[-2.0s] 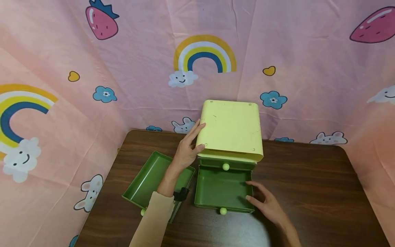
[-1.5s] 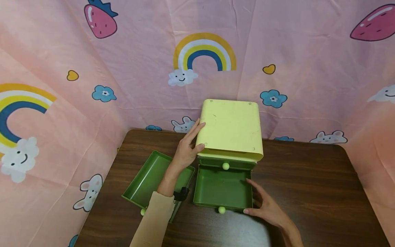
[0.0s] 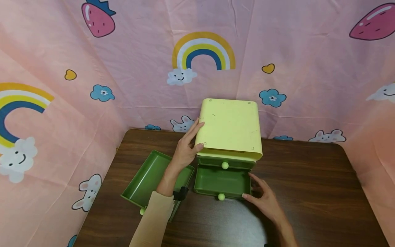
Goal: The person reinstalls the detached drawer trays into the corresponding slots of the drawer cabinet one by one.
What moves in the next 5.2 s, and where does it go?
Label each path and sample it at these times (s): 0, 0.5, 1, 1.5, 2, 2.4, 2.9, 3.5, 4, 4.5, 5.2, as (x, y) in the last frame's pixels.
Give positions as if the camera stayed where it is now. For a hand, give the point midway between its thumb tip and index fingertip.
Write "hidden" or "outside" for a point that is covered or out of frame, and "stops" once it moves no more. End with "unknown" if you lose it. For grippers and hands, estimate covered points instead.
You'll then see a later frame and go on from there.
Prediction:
green drawer tray with knob: (223, 182) (223, 180) (223, 178) (223, 177) (224, 175) (224, 174) (224, 172) stops
left hand: (197, 132) (197, 131) (197, 131) (197, 131) (196, 131) (196, 132) (196, 132) (196, 131) (196, 131) (195, 132) (189, 141)
right hand: (239, 183) (240, 182) (240, 178) (241, 179) (243, 171) (243, 170) (243, 166) (243, 165) (242, 165) (243, 165) (250, 160)

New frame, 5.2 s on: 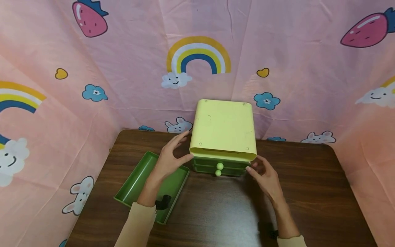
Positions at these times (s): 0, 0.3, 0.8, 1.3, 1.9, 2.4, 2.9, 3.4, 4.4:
left hand: (184, 143) (178, 147) (171, 150) (163, 153) (150, 155) (141, 159) (137, 166) (133, 172) (133, 175)
right hand: (244, 161) (248, 155) (253, 152) (253, 147) (253, 143) (248, 142) (248, 141) (244, 143) (244, 143)

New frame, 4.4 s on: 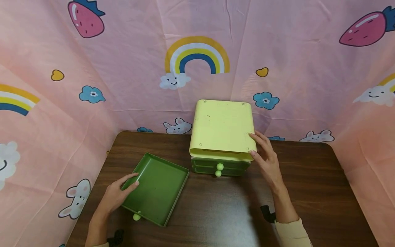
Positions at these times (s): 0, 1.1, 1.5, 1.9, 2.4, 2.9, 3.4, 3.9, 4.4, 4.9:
green drawer tray with knob: (154, 189) (155, 187) (154, 186) (155, 190) (157, 191) (159, 195) (162, 200) (164, 201) (173, 204) (179, 204)
left hand: (132, 176) (127, 176) (125, 175) (125, 178) (125, 183) (126, 186) (127, 192) (129, 193) (138, 194) (144, 193)

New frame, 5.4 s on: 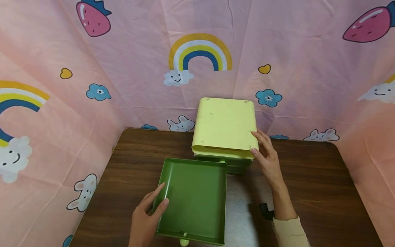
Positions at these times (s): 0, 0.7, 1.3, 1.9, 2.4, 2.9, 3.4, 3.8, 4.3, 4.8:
green drawer tray with knob: (193, 201) (202, 201) (216, 200) (220, 194) (224, 191) (224, 187) (224, 183) (227, 181) (227, 176) (225, 178)
left hand: (160, 190) (171, 191) (184, 191) (189, 188) (193, 186) (193, 182) (194, 179) (194, 184) (194, 179) (192, 182)

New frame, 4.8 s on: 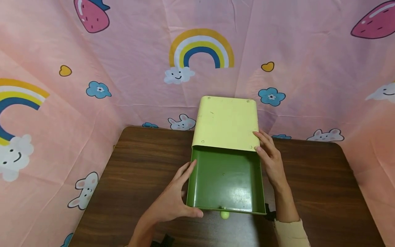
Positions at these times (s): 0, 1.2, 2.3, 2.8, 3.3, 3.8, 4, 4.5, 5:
green drawer tray with knob: (226, 178) (226, 172) (226, 165) (225, 161) (225, 158) (225, 157) (225, 156) stops
left hand: (192, 182) (193, 170) (191, 163) (191, 156) (193, 149) (193, 146) (193, 145) (193, 140) (194, 140)

